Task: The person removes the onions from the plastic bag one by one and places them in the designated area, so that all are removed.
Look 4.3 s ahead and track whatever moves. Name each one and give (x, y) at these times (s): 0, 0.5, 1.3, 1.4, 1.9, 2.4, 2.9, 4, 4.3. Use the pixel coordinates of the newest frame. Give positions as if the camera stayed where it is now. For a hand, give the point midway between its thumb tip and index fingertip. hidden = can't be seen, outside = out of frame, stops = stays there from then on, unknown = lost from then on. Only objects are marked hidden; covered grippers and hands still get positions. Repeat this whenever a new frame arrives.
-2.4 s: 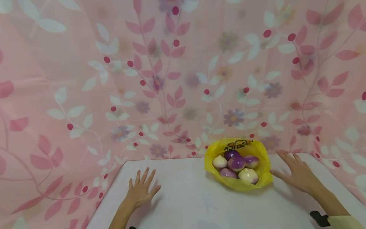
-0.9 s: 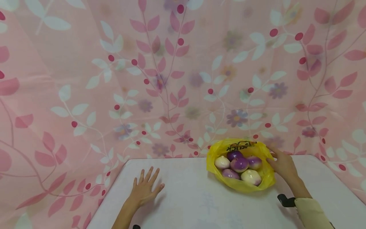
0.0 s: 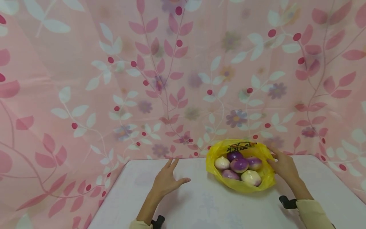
light purple onion: (230, 176) (230, 176) (230, 176) (230, 176) (230, 176) (233, 176) (233, 176) (209, 165) (197, 165)
left hand: (183, 169) (201, 166) (218, 169) (220, 169) (227, 175) (234, 178) (235, 177) (211, 164) (198, 164)

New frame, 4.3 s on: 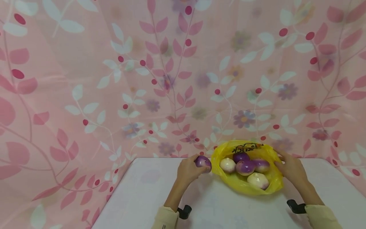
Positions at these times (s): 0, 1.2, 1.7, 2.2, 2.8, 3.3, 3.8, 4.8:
light purple onion: (203, 164) (189, 168) stops
left hand: (204, 163) (188, 166) (186, 165) (189, 162) (207, 161) (221, 163) (229, 166) (230, 169)

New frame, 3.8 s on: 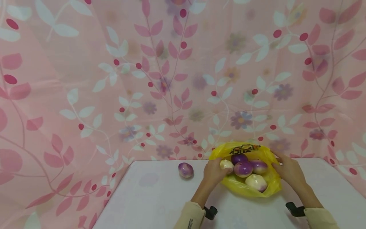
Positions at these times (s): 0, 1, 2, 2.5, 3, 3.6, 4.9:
small white onion: (226, 167) (227, 167) (227, 168) (224, 167) (211, 162) (177, 160) (165, 170)
left hand: (227, 167) (228, 170) (228, 171) (225, 170) (211, 166) (177, 164) (164, 171)

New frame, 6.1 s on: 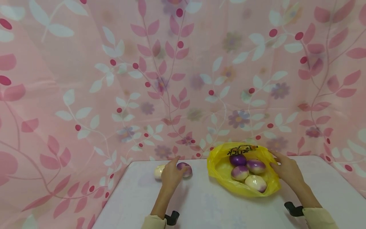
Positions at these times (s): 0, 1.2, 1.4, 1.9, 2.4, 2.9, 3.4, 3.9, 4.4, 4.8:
round purple onion: (240, 173) (240, 173) (240, 173) (240, 173) (240, 173) (240, 173) (241, 172) (242, 172) (237, 171) (230, 170)
left hand: (183, 163) (222, 167) (226, 168) (234, 170) (235, 173) (240, 173) (242, 175) (243, 175) (237, 174) (231, 173)

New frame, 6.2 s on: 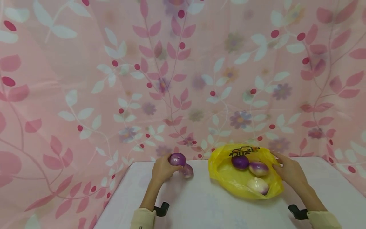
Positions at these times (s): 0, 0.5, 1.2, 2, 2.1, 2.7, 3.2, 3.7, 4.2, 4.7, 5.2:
round purple onion: (177, 161) (156, 165) (145, 171) (147, 173) stops
left hand: (177, 162) (155, 166) (143, 173) (143, 173) (143, 173) (143, 173) (142, 173) (147, 166) (166, 162) (190, 165) (205, 167)

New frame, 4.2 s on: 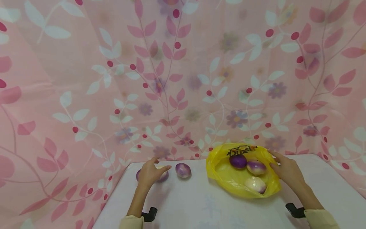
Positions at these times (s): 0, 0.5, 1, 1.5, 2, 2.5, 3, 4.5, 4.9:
large white onion with purple end: (256, 184) (256, 184) (256, 184) (256, 184) (256, 184) (256, 184) (256, 184) (253, 180) (247, 177)
left hand: (164, 163) (188, 165) (203, 166) (220, 169) (235, 174) (243, 178) (250, 181) (254, 184) (247, 179)

